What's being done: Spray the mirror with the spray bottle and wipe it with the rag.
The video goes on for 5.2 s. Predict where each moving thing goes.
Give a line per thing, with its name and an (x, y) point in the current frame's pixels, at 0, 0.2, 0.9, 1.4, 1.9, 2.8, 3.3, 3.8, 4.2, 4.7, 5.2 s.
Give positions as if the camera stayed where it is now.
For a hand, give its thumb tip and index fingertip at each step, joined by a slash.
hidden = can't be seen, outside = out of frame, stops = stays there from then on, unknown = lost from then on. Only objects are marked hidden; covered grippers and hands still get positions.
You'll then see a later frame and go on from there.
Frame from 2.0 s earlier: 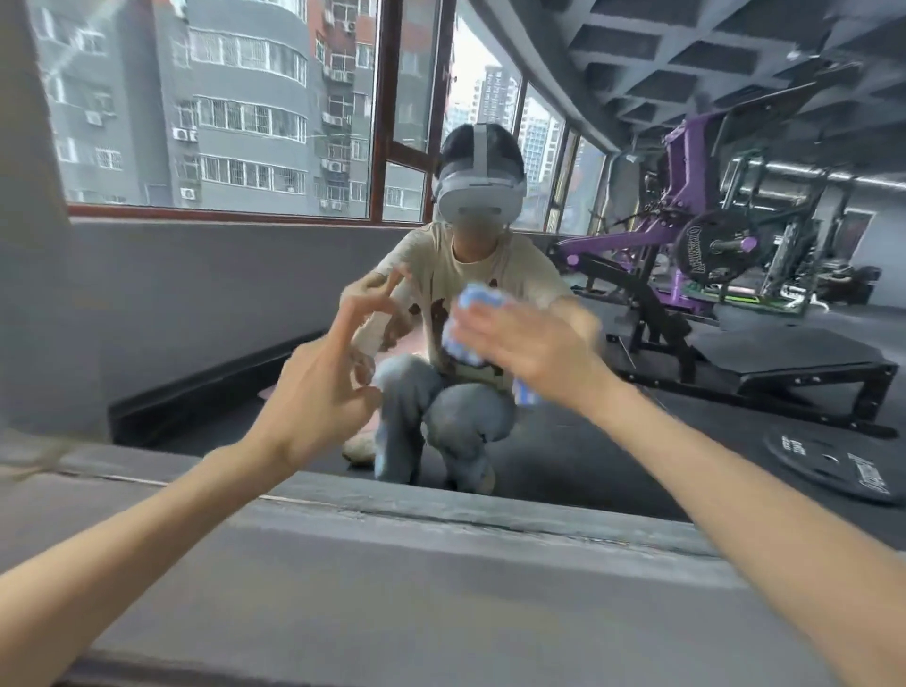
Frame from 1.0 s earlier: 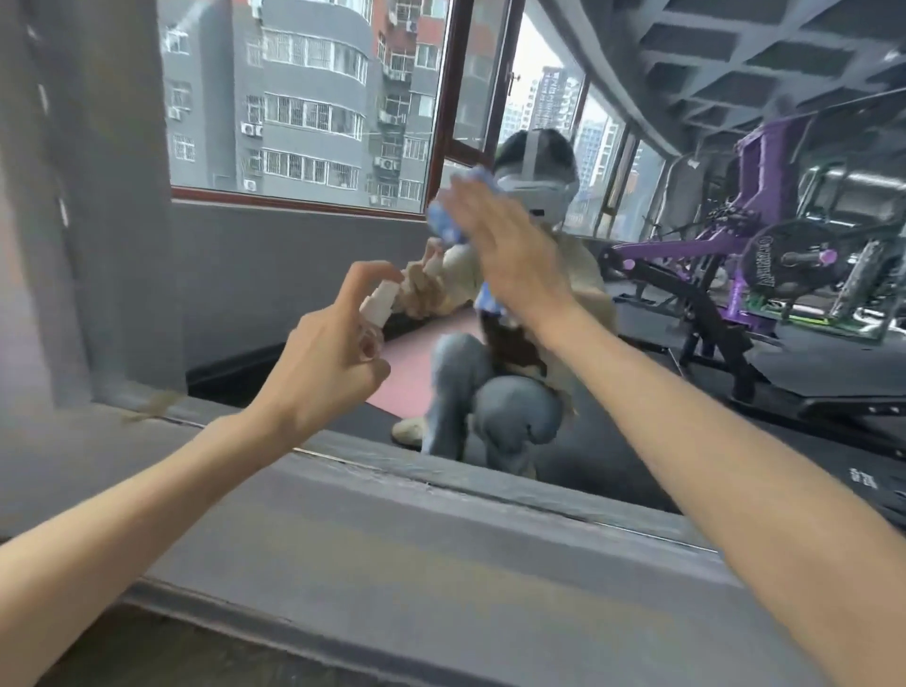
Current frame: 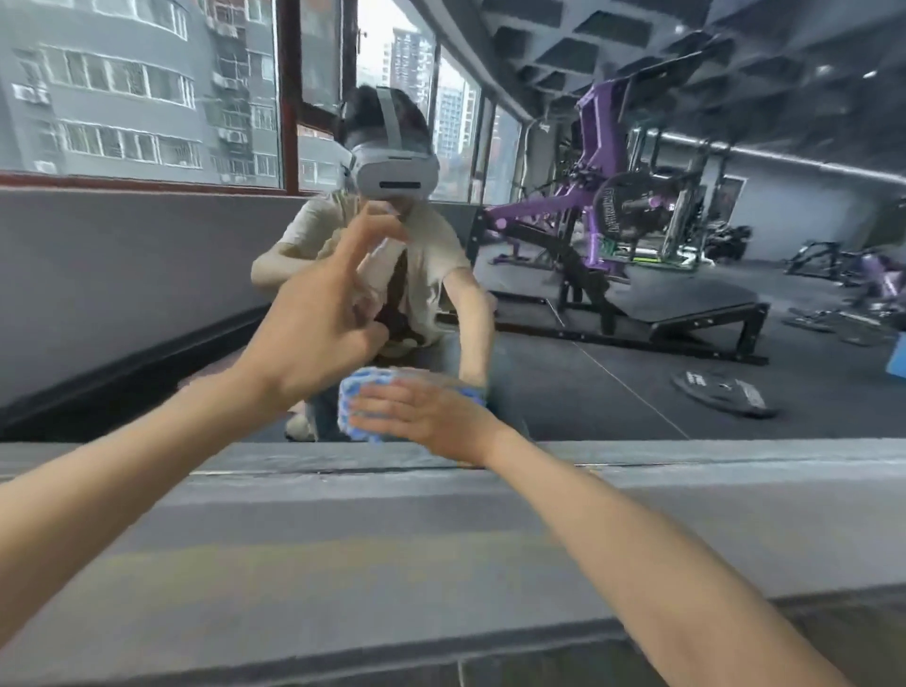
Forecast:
small clear spray bottle with white nozzle: (367, 283) (465, 300) (652, 243) (640, 318) (703, 295) (690, 307) (615, 296) (539, 326) (509, 339) (523, 338) (693, 310)
blue and white patterned rag: (382, 402) (436, 434) (638, 180) (612, 422) (799, 142) (715, 194) (640, 227) (561, 151) (513, 294) (520, 309) (635, 357)
left hand: (365, 328)/(399, 249) (459, 338)/(505, 258) (649, 276)/(671, 197) (635, 355)/(659, 283) (693, 334)/(741, 261) (669, 326)/(714, 281) (603, 307)/(646, 260) (542, 335)/(554, 280) (517, 361)/(518, 289) (533, 355)/(529, 302) (706, 329)/(704, 277)
right hand: (400, 398)/(357, 404) (450, 436)/(417, 436) (658, 205)/(635, 176) (624, 428)/(594, 431) (819, 171)/(825, 111) (743, 224)/(738, 171) (666, 243)/(637, 206) (582, 245)/(527, 199) (533, 302)/(505, 275) (530, 376)/(507, 342) (656, 362)/(613, 356)

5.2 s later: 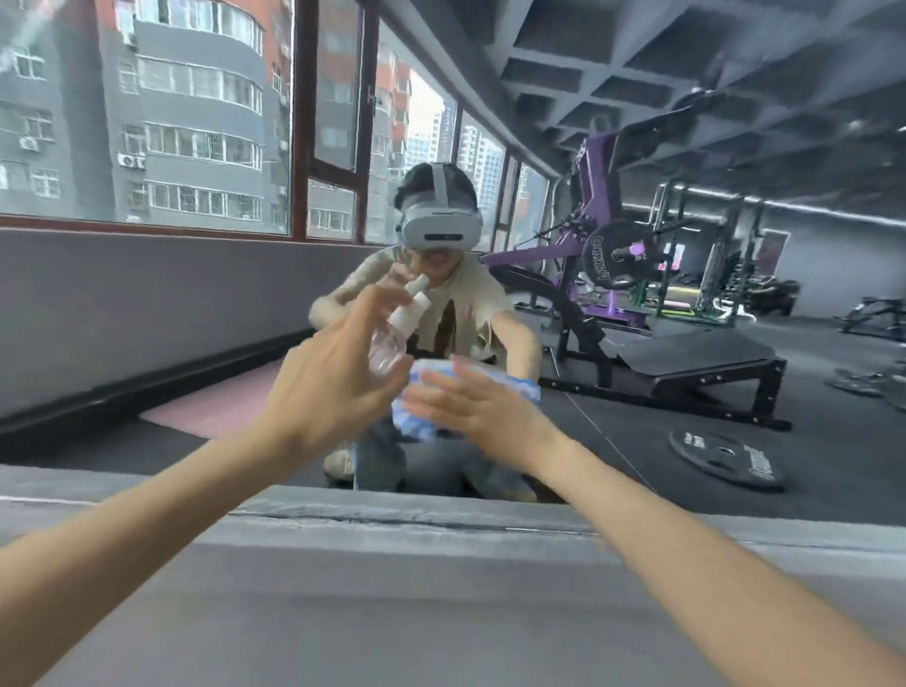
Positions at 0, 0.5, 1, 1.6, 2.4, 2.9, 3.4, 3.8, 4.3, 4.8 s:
small clear spray bottle with white nozzle: (392, 337) (598, 6) outside outside outside outside outside outside outside outside
blue and white patterned rag: (436, 397) outside outside outside outside outside outside outside outside outside
left hand: (410, 360)/(407, 301) (646, 14)/outside outside outside outside outside outside outside outside outside
right hand: (463, 404)/(407, 394) outside (748, 17)/outside outside outside outside outside outside outside outside

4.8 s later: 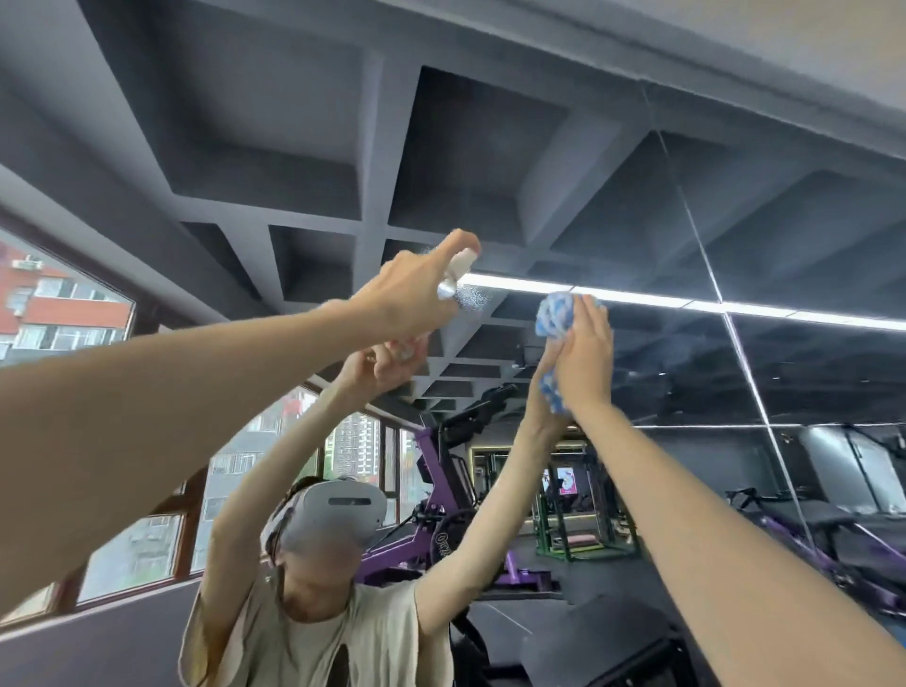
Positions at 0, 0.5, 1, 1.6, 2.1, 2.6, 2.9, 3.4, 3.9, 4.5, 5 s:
small clear spray bottle with white nozzle: (450, 282) (381, 212) (403, 278) (394, 381) (530, 372) (579, 295) (558, 303) (513, 263) (449, 275) (469, 295) (497, 351)
blue and white patterned rag: (558, 329) (557, 280) (564, 311) (481, 393) (638, 374) (554, 328) (641, 295) (579, 248) (469, 265) (508, 321) (590, 289)
left hand: (446, 293)/(471, 248) (375, 226)/(397, 176) (400, 296)/(426, 241) (389, 400)/(419, 337) (528, 384)/(553, 328) (584, 307)/(599, 253) (563, 319)/(575, 267) (516, 282)/(534, 230) (455, 292)/(470, 240) (473, 316)/(496, 256) (506, 368)/(517, 306)
right hand: (575, 335)/(583, 297) (552, 281)/(559, 273) (568, 309)/(566, 287) (480, 402)/(494, 350) (644, 378)/(659, 343) (568, 336)/(549, 312) (643, 307)/(648, 263) (590, 251)/(588, 217) (489, 278)/(466, 249) (524, 331)/(497, 302) (606, 297)/(593, 260)

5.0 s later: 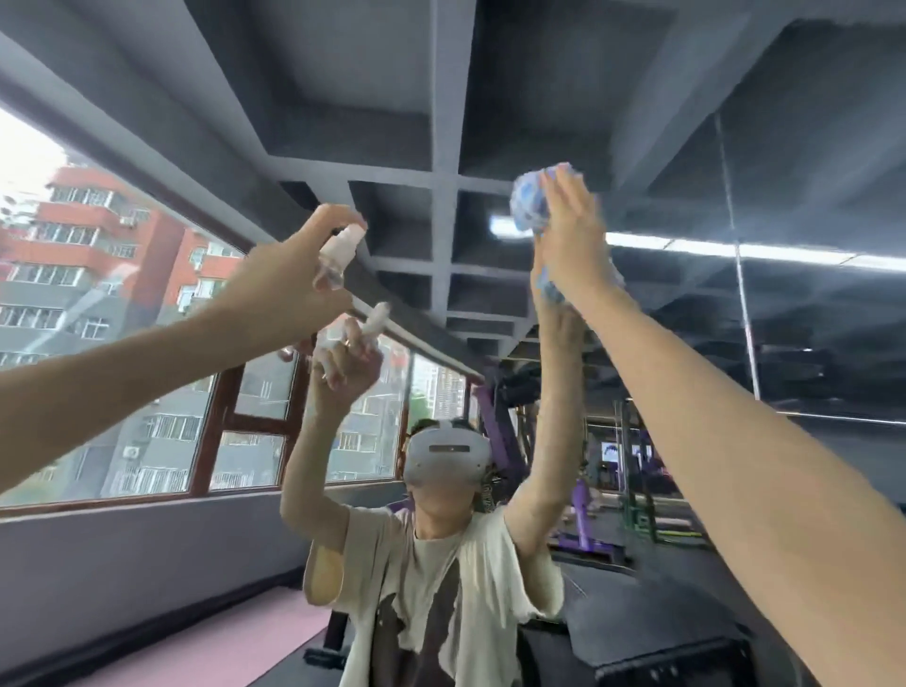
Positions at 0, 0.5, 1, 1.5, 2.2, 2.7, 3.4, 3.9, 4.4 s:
small clear spray bottle with white nozzle: (331, 266) (430, 243) (530, 384) (506, 573) outside outside outside (66, 500) (194, 194)
blue and white patterned rag: (539, 212) (678, 209) (647, 432) (637, 389) (476, 529) (330, 675) outside (302, 344) (441, 193)
left hand: (341, 285)/(362, 217) (436, 264)/(467, 200) (532, 400)/(568, 335) (518, 592)/(545, 510) outside outside/(240, 684) outside (62, 533)/(116, 438) (203, 220)/(222, 146)
right hand: (557, 222)/(543, 176) (676, 219)/(678, 195) (663, 441)/(638, 403) (663, 412)/(636, 363) (504, 545)/(465, 501) outside/(320, 674) outside (331, 354)/(283, 316) (456, 213)/(447, 159)

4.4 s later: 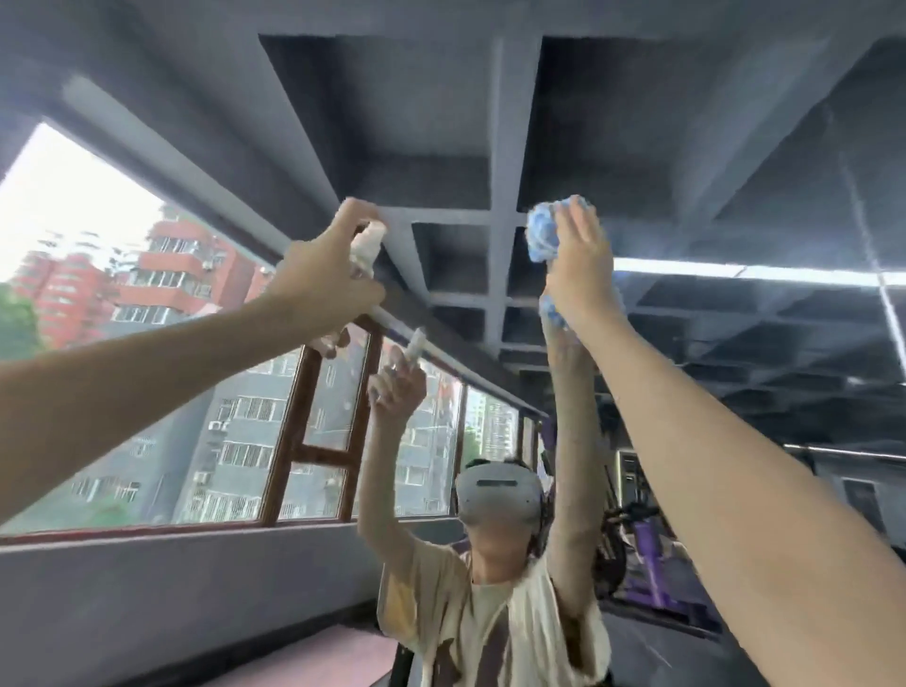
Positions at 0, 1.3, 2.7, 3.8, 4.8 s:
small clear spray bottle with white nozzle: (361, 262) (567, 278) (306, 242) (478, 384) outside
blue and white patterned rag: (552, 244) (662, 259) (361, 205) (520, 380) outside
left hand: (367, 284)/(385, 219) (569, 296)/(597, 240) (308, 259)/(326, 206) (482, 412)/(507, 341) outside
right hand: (568, 262)/(558, 212) (684, 273)/(667, 232) (362, 196)/(351, 183) (552, 390)/(508, 371) outside

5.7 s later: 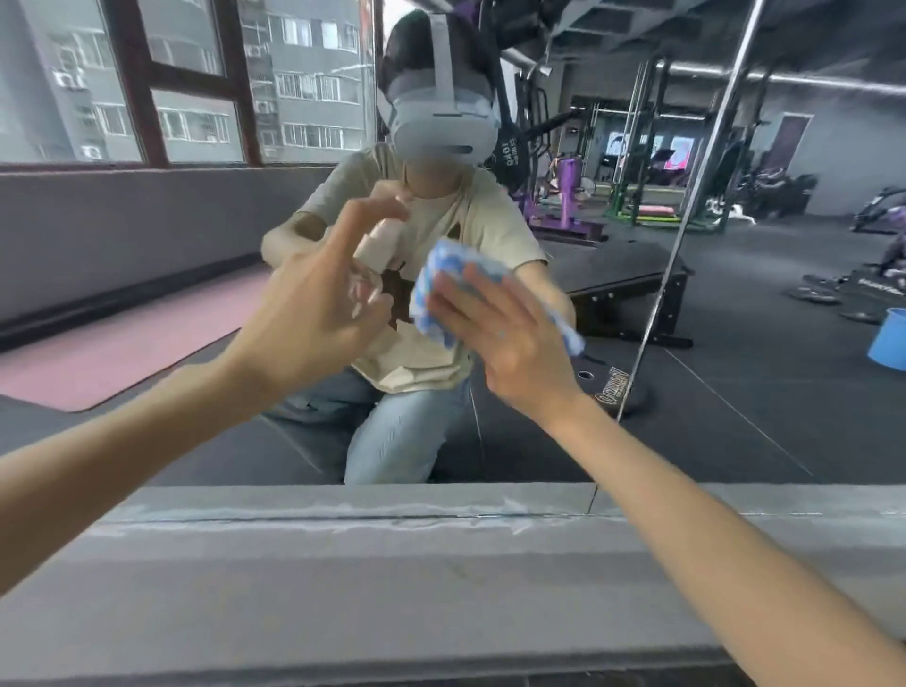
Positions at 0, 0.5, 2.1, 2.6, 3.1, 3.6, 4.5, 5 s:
small clear spray bottle with white nozzle: (365, 272) (357, 331) (74, 364) (17, 393) (105, 372) (207, 343) (402, 292) (467, 72)
blue and white patterned rag: (453, 290) outside (276, 469) (229, 480) (316, 467) (373, 479) (566, 118) (554, 117)
left hand: (373, 299)/(399, 216) (341, 341)/(389, 279) (99, 381)/(75, 304) (42, 411)/(22, 333) (125, 390)/(110, 315) (221, 364)/(226, 286) (408, 317)/(432, 238) (458, 99)/outside
right hand: (440, 326)/(404, 293) (523, 14)/outside (267, 483)/(257, 483) (242, 492)/(219, 496) (317, 500)/(268, 507) (386, 484)/(334, 491) (594, 165)/(563, 102) (599, 147)/(547, 82)

